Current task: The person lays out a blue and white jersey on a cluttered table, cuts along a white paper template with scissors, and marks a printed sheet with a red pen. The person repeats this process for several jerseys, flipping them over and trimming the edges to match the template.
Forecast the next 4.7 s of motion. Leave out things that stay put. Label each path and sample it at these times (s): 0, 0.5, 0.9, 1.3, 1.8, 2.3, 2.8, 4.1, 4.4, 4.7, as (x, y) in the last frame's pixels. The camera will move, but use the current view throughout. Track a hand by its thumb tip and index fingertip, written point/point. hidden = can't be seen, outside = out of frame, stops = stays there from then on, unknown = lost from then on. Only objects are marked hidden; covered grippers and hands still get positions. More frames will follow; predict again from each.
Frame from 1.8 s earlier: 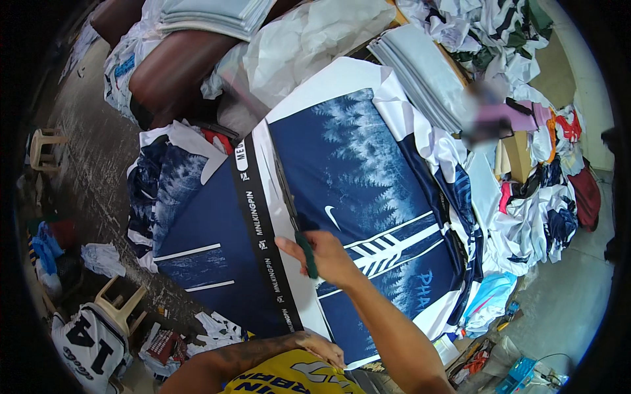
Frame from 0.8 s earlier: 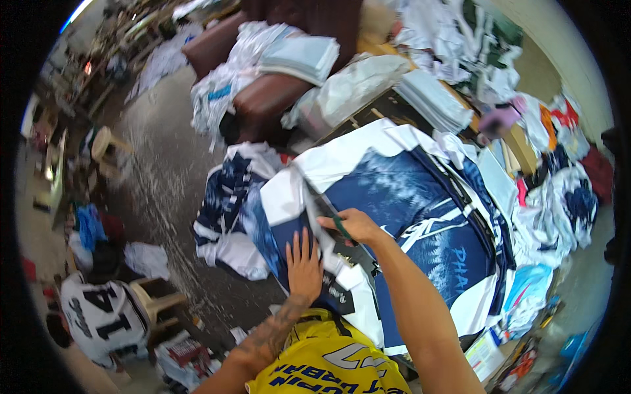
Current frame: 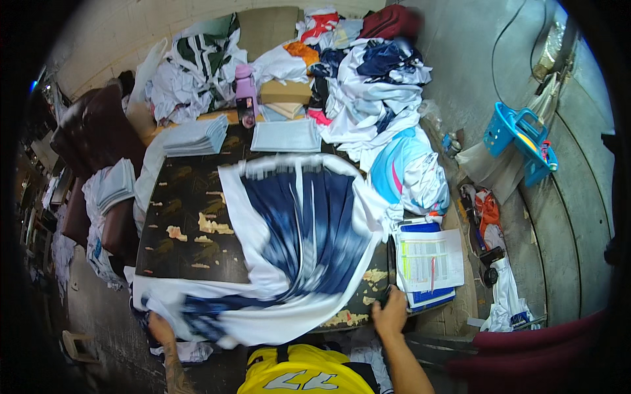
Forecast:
navy and white jersey fabric panel: (301, 236) (381, 85) (372, 87) (372, 87) (372, 87) (372, 87) (372, 87) hidden hidden hidden
navy and white jersey fabric panel number 21: (208, 307) (244, 307) (150, 284) (231, 238) (244, 245) (243, 235) (237, 236) (283, 228) stops
red pen: (433, 270) (433, 270) (433, 270) (433, 270) (433, 270) (433, 270) (433, 270) (455, 307) (424, 302) (425, 303)
left hand: (181, 307)/(181, 311) (221, 295)/(219, 288) (103, 207)/(98, 205) (168, 277)/(153, 261) (194, 195)/(181, 179) (198, 189)/(186, 174) (158, 281)/(137, 274) (381, 250)/(378, 248) (357, 236)/(354, 245) (397, 292)/(395, 272)
right hand: (375, 302)/(393, 286) (391, 93)/(410, 63) (284, 286)/(276, 264) (302, 312)/(311, 288) (314, 219)/(322, 192) (320, 224)/(328, 196) (308, 312)/(314, 300) (446, 294)/(447, 286) (414, 292)/(425, 282) (415, 295)/(426, 284)

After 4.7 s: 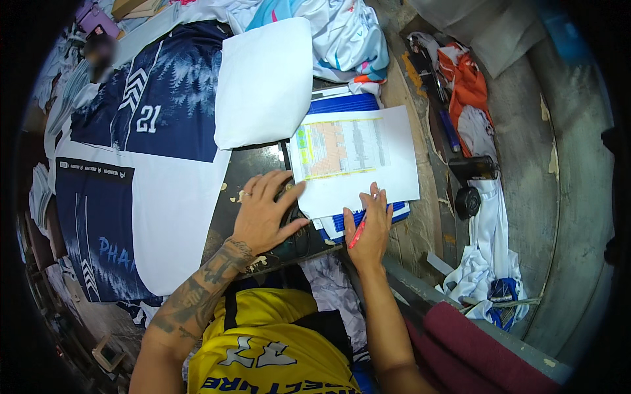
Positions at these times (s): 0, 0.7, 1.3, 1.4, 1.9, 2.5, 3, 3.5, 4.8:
red pen: (358, 231) (376, 189) (366, 197) (361, 203) (368, 221) (363, 227) (338, 225) (379, 190) (367, 200)
stapled printed paper sheets: (353, 161) (353, 161) (353, 161) (353, 161) (374, 157) (368, 159) stops
blue record book: (345, 219) (345, 219) (345, 219) (345, 219) (339, 188) (344, 223) (338, 223) stops
left hand: (308, 218)/(301, 184) (311, 225)/(320, 181) (309, 208)/(300, 181) (307, 200)/(301, 177) (336, 188)/(308, 181) (327, 179)/(314, 180) (315, 214)/(325, 180) (306, 224)/(325, 185) (310, 194)/(293, 167)
right hand: (346, 212)/(362, 195) (344, 163)/(344, 163) (345, 167)/(348, 160) (338, 178)/(346, 162) (361, 185)/(368, 164) (324, 228)/(343, 177) (328, 202)/(335, 178) (358, 166)/(352, 156) (364, 174)/(368, 167)

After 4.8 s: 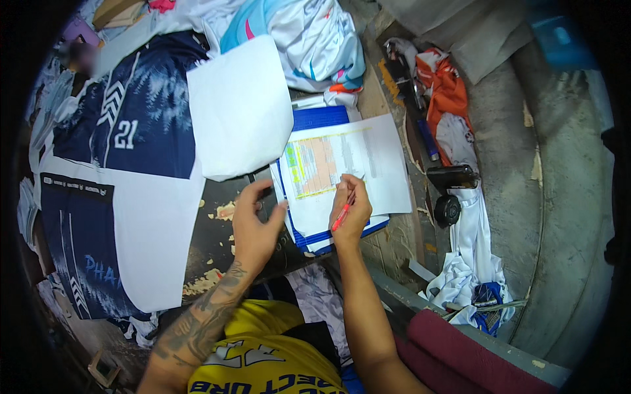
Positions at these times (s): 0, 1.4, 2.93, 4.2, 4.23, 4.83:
large green-handled scissors: hidden hidden (299, 218) (199, 290) (196, 291) (131, 261)
navy and white jersey fabric panel number 21: (120, 177) (120, 177) (143, 171) (168, 161) (168, 161) (166, 141)
navy and white jersey fabric panel number 20: hidden hidden (79, 285) (85, 289) (85, 288) (90, 274)
red pen: (345, 211) hidden (315, 189) stops
stapled printed paper sheets: (343, 167) (322, 175) stops
left hand: (288, 208)/(269, 180) (104, 277)/(91, 267) (171, 297)/(152, 280) (196, 311)/(193, 308) (197, 313)/(194, 309) (193, 320)/(194, 310)
right hand: (342, 185)/(345, 177) (339, 165)/(370, 170) (298, 242)/(308, 227) (212, 315)/(238, 302) (206, 316)/(233, 302) (137, 286)/(167, 278)

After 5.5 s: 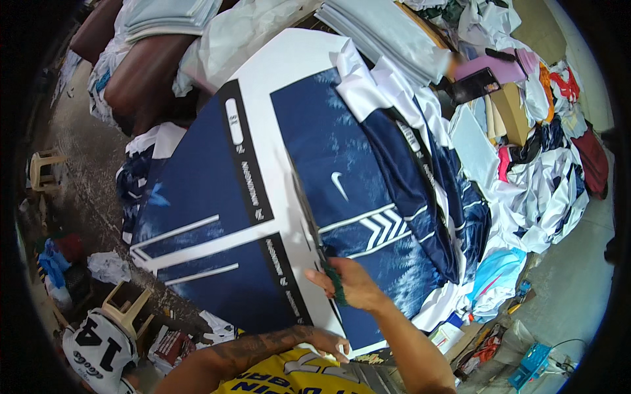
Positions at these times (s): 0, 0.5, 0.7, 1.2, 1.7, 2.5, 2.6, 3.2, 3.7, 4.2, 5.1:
large green-handled scissors: (321, 252) (283, 147) (262, 157) (420, 337) (420, 351) stops
navy and white jersey fabric panel number 21: (385, 202) (384, 195) (384, 195) (394, 216) (380, 254) (596, 144) (596, 144) hidden hidden hidden hidden
navy and white jersey fabric panel number 20: (212, 231) (206, 244) (204, 240) outside outside (98, 314) (166, 333) (317, 249) (363, 234) (370, 259) (370, 259)
red pen: (436, 348) (436, 348) (436, 348) (436, 348) (436, 348) (436, 348) (436, 348) (436, 348) (436, 348) (436, 348) (405, 363)
left hand: (346, 361)/(345, 356) (240, 155)/(232, 159) (269, 262)/(266, 230) (355, 271)/(362, 244) (292, 285)/(287, 283) (109, 267)/(90, 219) (169, 178)/(154, 115) (196, 191)/(175, 151) (272, 140)/(259, 92) (278, 256)/(279, 228) (401, 343)/(416, 326)
right hand: (300, 271)/(321, 282) (267, 153)/(289, 187) (241, 151)/(268, 178) (401, 339)/(409, 340) (372, 333)/(412, 315) (306, 342)/(323, 282) (341, 333)/(346, 301) (323, 329)/(348, 314) (387, 297)/(419, 281) (420, 344)/(421, 343) (408, 351)/(421, 347)

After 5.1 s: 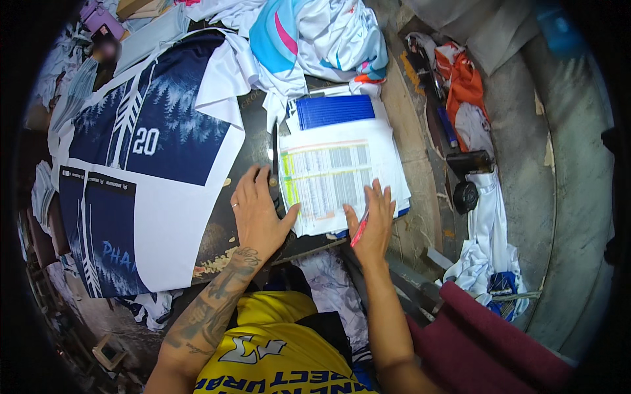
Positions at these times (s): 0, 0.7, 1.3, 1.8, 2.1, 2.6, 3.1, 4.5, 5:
red pen: (360, 229) (392, 209) (405, 229) (396, 220) (378, 221) (403, 243) (341, 221) (373, 193) (375, 187)
stapled printed paper sheets: (337, 182) (333, 174) (366, 161) (364, 162) (344, 162) (365, 161) (364, 151) stops
blue record book: (335, 112) (335, 112) (335, 112) (335, 112) (325, 157) (330, 162) (322, 194) stops
left hand: (287, 209)/(266, 173) (258, 213)/(246, 192) (276, 188)/(254, 169) (317, 182)/(306, 170) (299, 182)/(286, 159) (308, 169)/(298, 161) (311, 210)/(290, 185) (317, 220)/(323, 189) (314, 201)/(326, 179)
right hand: (348, 209)/(366, 188) (378, 188)/(403, 178) (396, 197)/(399, 201) (396, 192)/(401, 196) (373, 195)/(381, 194) (397, 203)/(417, 192) (336, 197)/(348, 177) (344, 174)/(346, 164) (342, 172)/(342, 170)

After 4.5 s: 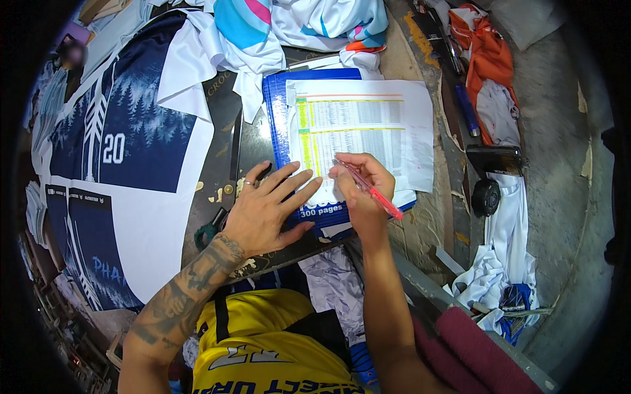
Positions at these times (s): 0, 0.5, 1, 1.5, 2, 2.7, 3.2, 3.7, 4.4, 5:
large green-handled scissors: (229, 191) (229, 191) (229, 191) (229, 191) (229, 191) hidden hidden (274, 207) (247, 285) (186, 274)
navy and white jersey fabric panel number 20: (111, 192) (111, 192) (111, 192) (111, 192) (111, 192) (117, 187) (114, 173) (115, 183) (124, 205) (120, 196)
red pen: (374, 192) (375, 182) (374, 167) (386, 201) (354, 162) stops
left hand: (308, 221)/(313, 184) (303, 200)/(315, 172) (310, 202)/(315, 171) (317, 194)/(315, 168) (89, 257)/(77, 253) (79, 232)/(64, 227) (71, 169)/(63, 161) (197, 291)/(193, 284) (192, 300)/(191, 293) (200, 305)/(196, 295)
right hand: (337, 168)/(338, 154) (335, 163)/(335, 161) (333, 160)/(331, 159) (351, 196)/(351, 200) (239, 231)/(245, 201) (165, 258)/(165, 223) (176, 199)/(175, 153) (267, 225)/(276, 231) (255, 325)/(277, 301) (179, 305)/(212, 287)

